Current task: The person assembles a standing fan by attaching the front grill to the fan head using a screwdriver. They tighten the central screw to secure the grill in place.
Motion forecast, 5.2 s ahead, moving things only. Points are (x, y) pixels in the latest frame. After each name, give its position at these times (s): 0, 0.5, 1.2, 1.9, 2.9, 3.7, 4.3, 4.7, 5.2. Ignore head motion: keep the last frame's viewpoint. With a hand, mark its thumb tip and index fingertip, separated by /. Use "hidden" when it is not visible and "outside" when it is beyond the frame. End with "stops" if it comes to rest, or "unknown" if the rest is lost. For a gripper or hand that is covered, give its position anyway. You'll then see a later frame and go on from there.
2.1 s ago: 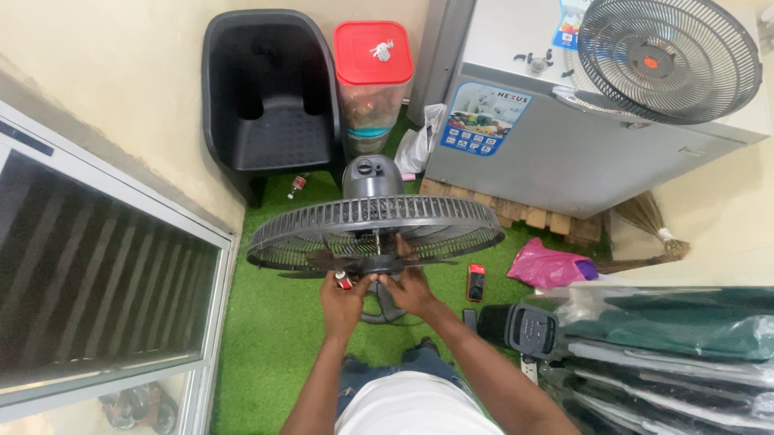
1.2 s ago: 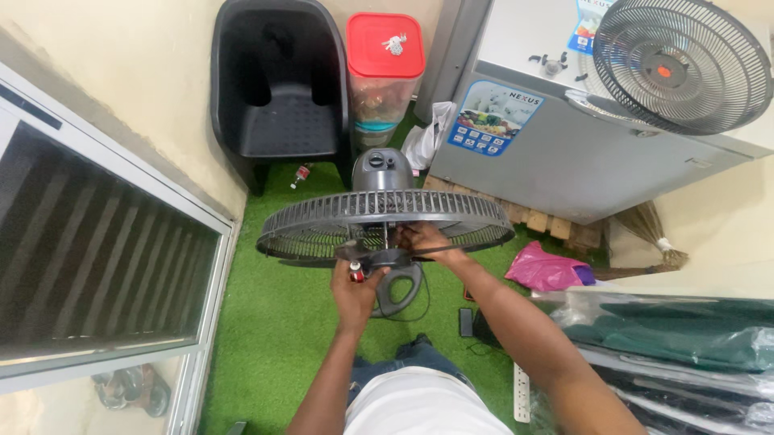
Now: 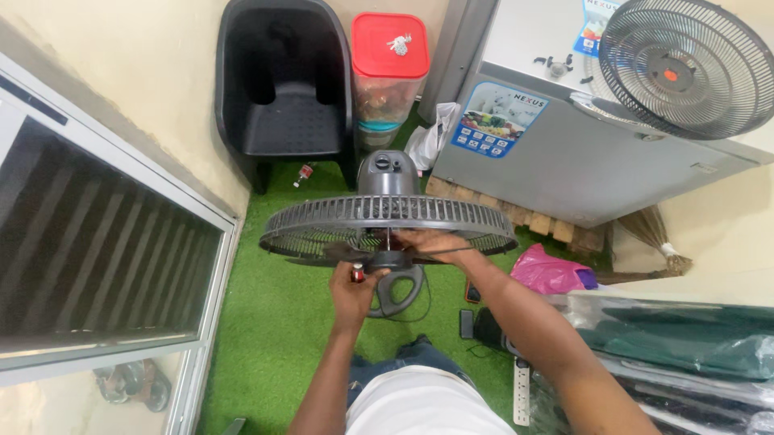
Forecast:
red and white screwdriver: (358, 273) (358, 267) (363, 255) (374, 288) (446, 393) (430, 269) (354, 145) (368, 104) (367, 107)
dark fan blade: (388, 260) (390, 257) (387, 250) (384, 258) (370, 251) stops
left hand: (385, 270)/(369, 259) (389, 267)/(369, 248) (387, 258)/(364, 240) (381, 269)/(359, 257) (422, 382)/(428, 349) (386, 251)/(371, 244) (365, 165)/(360, 163) (372, 147)/(368, 148) (350, 174)/(341, 178)
right hand: (394, 234)/(383, 241) (406, 248)/(386, 228) (396, 242)/(380, 228) (436, 253)/(432, 245) (439, 374)/(430, 371) (453, 275)/(440, 272) (378, 202)/(372, 193) (383, 162)/(382, 157) (380, 159)/(391, 164)

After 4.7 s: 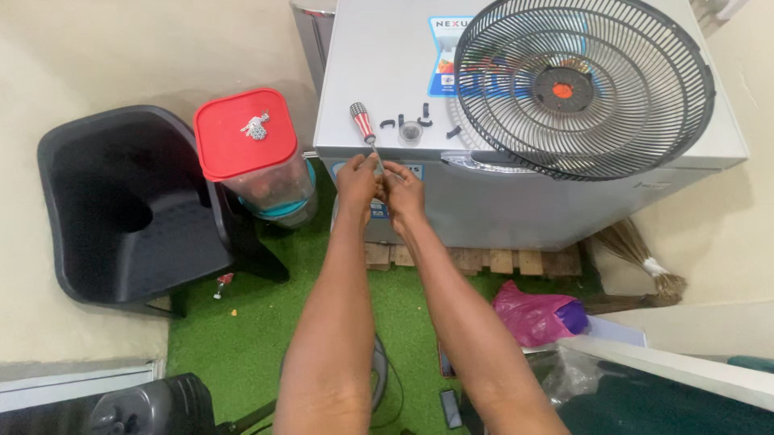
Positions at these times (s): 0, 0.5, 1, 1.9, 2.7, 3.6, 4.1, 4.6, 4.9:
red and white screwdriver: (369, 135) (368, 137) (530, 34) stops
round grey blade cap nut: (410, 130) (410, 130) hidden hidden (388, 288) hidden hidden hidden hidden
dark fan blade: (380, 274) (380, 274) (380, 274) (380, 274) (380, 274) (382, 255) (383, 246) (397, 243) (405, 248)
grey standing fan: (163, 413) (163, 413) (163, 413) (163, 413) (388, 214) (381, 220) (388, 216) (397, 215) (397, 215)
left hand: (374, 156)/(369, 157) (353, 187)/(344, 191) (341, 179)/(326, 173) (458, 150)/(471, 145) (376, 253)/(392, 258) (400, 253)/(356, 243) (408, 252)/(362, 239) (398, 273)/(355, 252) (387, 278)/(374, 240)
right hand: (387, 171)/(385, 165) (383, 166)/(394, 171) (420, 162)/(413, 150) (498, 158)/(486, 150) (384, 150)/(380, 138) (370, 165)/(368, 143) (382, 165)/(378, 145) (490, 128)/(478, 119) (488, 293)/(484, 286)

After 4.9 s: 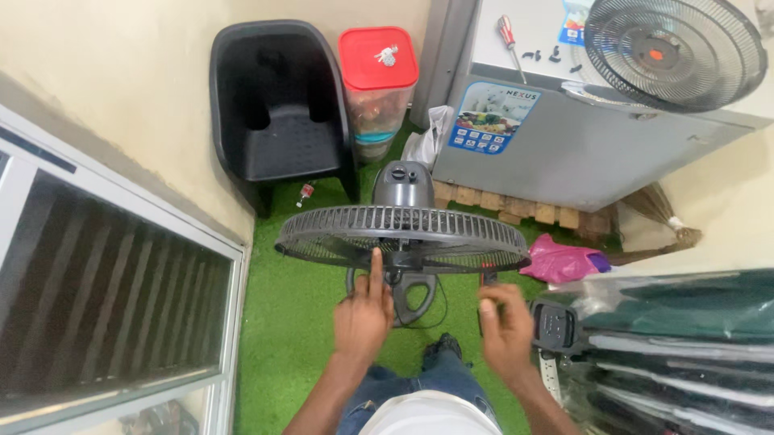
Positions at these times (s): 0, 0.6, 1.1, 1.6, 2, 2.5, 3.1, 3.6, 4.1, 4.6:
round grey blade cap nut: hidden hidden (380, 331) (341, 328) (336, 336) (343, 341) (344, 333) (353, 332) (372, 304) (375, 286)
dark fan blade: (400, 260) (389, 261) (389, 261) (386, 264) (387, 263) (388, 265) (390, 262) (387, 261) stops
left hand: (383, 291)/(369, 253) (364, 321)/(366, 307) (384, 336)/(385, 323) (351, 325)/(351, 319) (347, 331)/(347, 325) (341, 328)/(351, 333) (347, 339)/(349, 320) (357, 336)/(359, 314) (384, 312)/(365, 281) (395, 289)/(375, 279)
right hand: (485, 300)/(481, 294) (408, 377)/(404, 369) (400, 339)/(391, 332) (397, 278)/(372, 283) (396, 274)/(372, 277) (392, 276)/(370, 280) (390, 273)/(375, 280) (388, 272)/(378, 278) (404, 297)/(395, 299) (424, 302)/(421, 294)

